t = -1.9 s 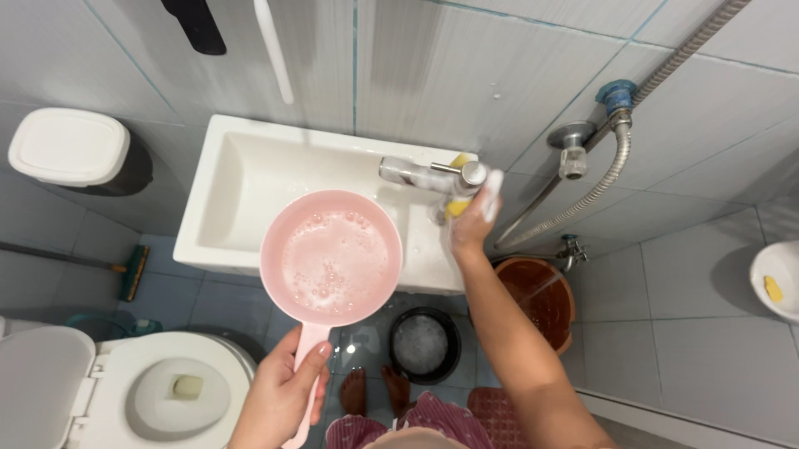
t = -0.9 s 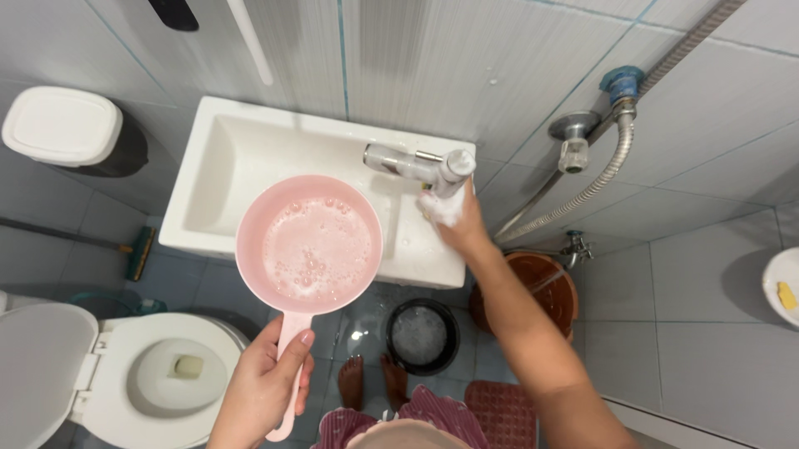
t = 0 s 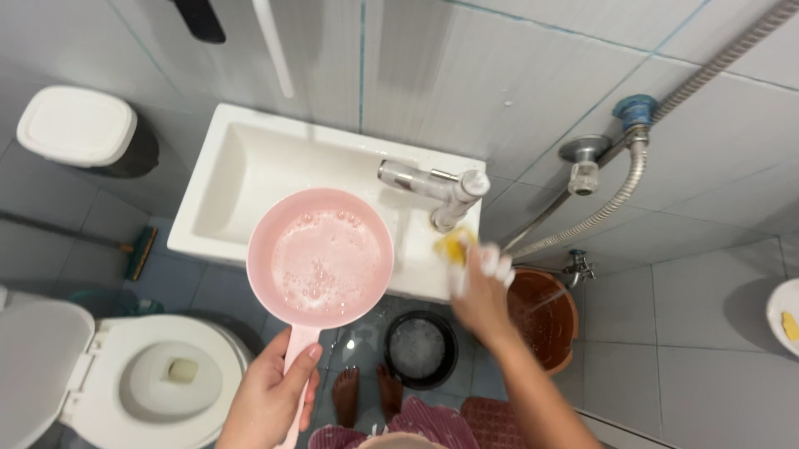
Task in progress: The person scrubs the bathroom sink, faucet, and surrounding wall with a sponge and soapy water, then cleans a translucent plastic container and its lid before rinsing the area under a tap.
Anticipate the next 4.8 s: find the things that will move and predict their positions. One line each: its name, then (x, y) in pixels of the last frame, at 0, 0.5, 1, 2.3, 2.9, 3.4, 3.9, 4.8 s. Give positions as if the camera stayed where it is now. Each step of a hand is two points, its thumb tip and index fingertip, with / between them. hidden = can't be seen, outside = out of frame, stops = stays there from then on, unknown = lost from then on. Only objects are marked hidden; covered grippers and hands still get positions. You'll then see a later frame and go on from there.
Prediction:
pink plastic water dipper: (320, 262) (317, 253) (316, 257) (319, 260) (232, 254) (131, 274) (58, 364) (143, 407)
yellow and green sponge: (456, 248) (446, 153) (442, 169) hidden (477, 307) (372, 274) (216, 243) hidden
left hand: (319, 341)/(324, 328) (319, 335)/(323, 336) (319, 338)/(324, 337) (309, 343)/(314, 348) (206, 342)/(220, 336) (109, 383)/(131, 355) outside/(91, 446) outside
right hand: (451, 261)/(461, 232) (450, 215)/(438, 176) (455, 199)/(452, 172) (493, 200)/(474, 191) (438, 301)/(468, 307) (361, 272)/(360, 260) (211, 257)/(190, 233) (238, 283)/(209, 273)

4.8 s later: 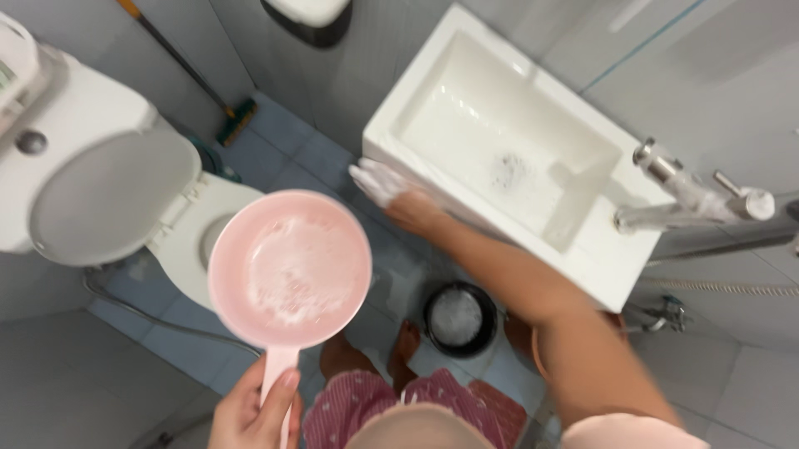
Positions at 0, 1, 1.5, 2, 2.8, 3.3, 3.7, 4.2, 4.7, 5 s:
pink plastic water dipper: (290, 273) (295, 229) (270, 141) (252, 133) (248, 130) (284, 136) (291, 131) (294, 128) (276, 117) (278, 116)
yellow and green sponge: hidden (489, 205) (359, 101) (359, 113) (360, 130) (588, 126) (509, 129) (436, 133) (426, 140) (422, 118)
left hand: (296, 372)/(296, 346) (296, 320)/(299, 301) (245, 216)/(252, 205) (226, 198)/(238, 183) (229, 194)/(236, 182) (250, 205)/(260, 188) (255, 199)/(259, 185) (250, 193)/(256, 180) (233, 187)/(246, 170) (231, 188)/(245, 173)
right hand: (379, 194)/(358, 172) (458, 214)/(472, 180) (325, 140)/(333, 100) (410, 100)/(427, 100) (362, 141)/(369, 152) (553, 160)/(577, 120) (487, 152)/(521, 128) (431, 148)/(435, 125) (426, 138)/(450, 124) (423, 121)/(460, 102)

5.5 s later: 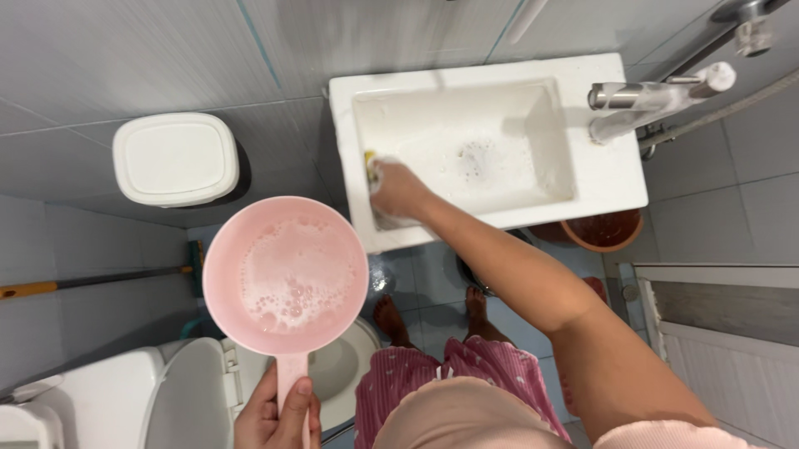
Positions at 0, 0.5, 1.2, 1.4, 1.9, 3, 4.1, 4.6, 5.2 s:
pink plastic water dipper: (286, 279) (281, 275) (312, 262) (329, 256) (335, 255) (328, 254) (327, 247) stops
yellow and green sponge: (373, 172) (394, 221) (530, 112) (510, 123) (484, 124) (446, 123) (509, 133) (485, 167) (460, 151)
left hand: (310, 373)/(301, 349) (309, 370)/(295, 347) (329, 370)/(310, 338) (342, 364)/(322, 336) (343, 350)/(325, 324) (336, 356)/(319, 321) (345, 345)/(332, 323) (349, 344)/(336, 313) (346, 345)/(332, 323)
right hand: (370, 189)/(373, 167) (392, 227)/(398, 220) (532, 114)/(523, 129) (523, 109)/(523, 118) (488, 148)/(482, 120) (459, 150)/(456, 104) (508, 155)/(510, 145) (490, 195)/(469, 171) (470, 173)/(464, 144)

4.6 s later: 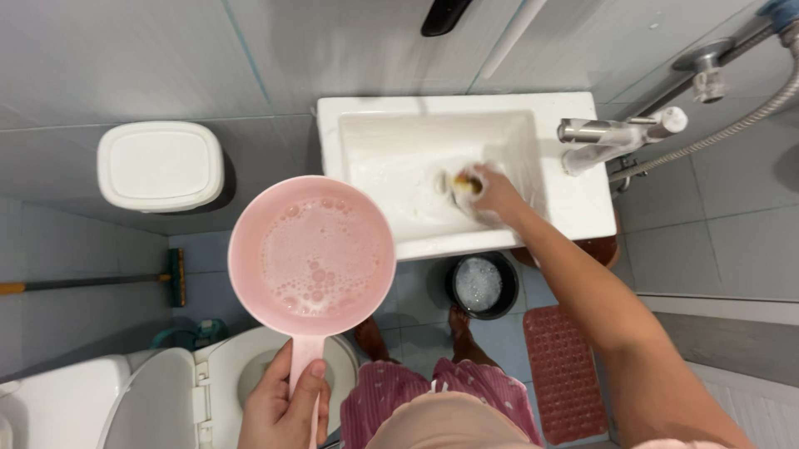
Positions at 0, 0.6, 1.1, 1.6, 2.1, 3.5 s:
yellow and green sponge: (466, 185) (442, 169) (441, 180) (444, 201) (479, 189) (531, 170)
left hand: (320, 360)/(310, 327) (317, 360)/(306, 337) (317, 367)/(303, 345) (321, 370)/(310, 339) (315, 362)/(304, 339) (315, 366)/(305, 332)
right hand: (470, 213)/(451, 188) (452, 191)/(446, 162) (454, 189)/(440, 167) (450, 196)/(434, 172) (484, 198)/(473, 173) (518, 201)/(530, 159)

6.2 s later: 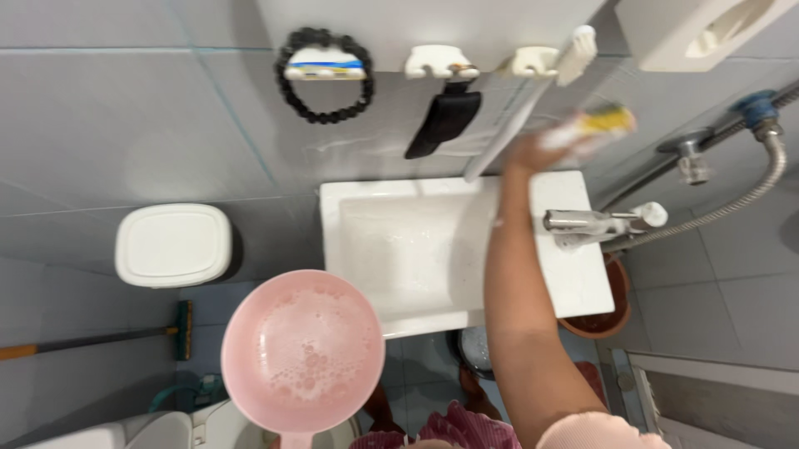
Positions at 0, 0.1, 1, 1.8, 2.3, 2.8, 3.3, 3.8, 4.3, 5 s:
pink plastic water dipper: hidden (313, 353) (331, 355) (309, 366) (306, 356) (318, 355) (436, 401) (504, 425) (514, 427) (599, 404)
yellow and green sponge: (603, 122) (608, 156) (312, 215) (354, 185) (487, 196) (445, 300) (599, 259) (598, 242) (601, 211) (595, 202)
right hand: (560, 120)/(593, 119) (584, 144)/(613, 159) (315, 227)/(310, 209) (376, 214)/(358, 189) (489, 211)/(501, 189) (447, 314)/(452, 301) (598, 272)/(610, 262) (584, 246)/(590, 224) (626, 191)/(596, 182) (584, 408)/(566, 386)

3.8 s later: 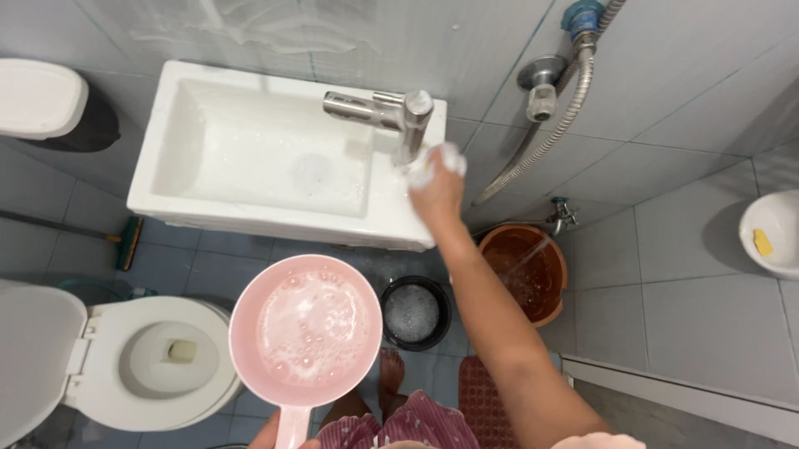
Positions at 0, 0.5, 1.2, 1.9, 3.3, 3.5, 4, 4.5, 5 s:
pink plastic water dipper: (306, 333) (313, 336) (407, 332) (393, 332) (363, 361) (361, 368) (337, 360) (274, 370) (232, 391)
yellow and green sponge: (428, 168) (441, 139) (450, 136) (457, 133) hidden hidden (420, 258) (330, 238) (188, 224)
left hand: (313, 414)/(294, 379) (308, 422)/(290, 384) (378, 404)/(378, 365) (403, 393)/(394, 369) (382, 436)/(364, 411) (377, 439)/(358, 412) (351, 435)/(337, 405) (286, 447)/(269, 423) outside/(237, 440)
right hand: (413, 170)/(423, 148) (460, 118)/(440, 109) (386, 331)/(377, 309) (451, 150)/(454, 134) (426, 230)/(420, 195) (437, 208)/(425, 187) (437, 235)/(421, 229) (351, 225)/(335, 207) (194, 218)/(196, 198)

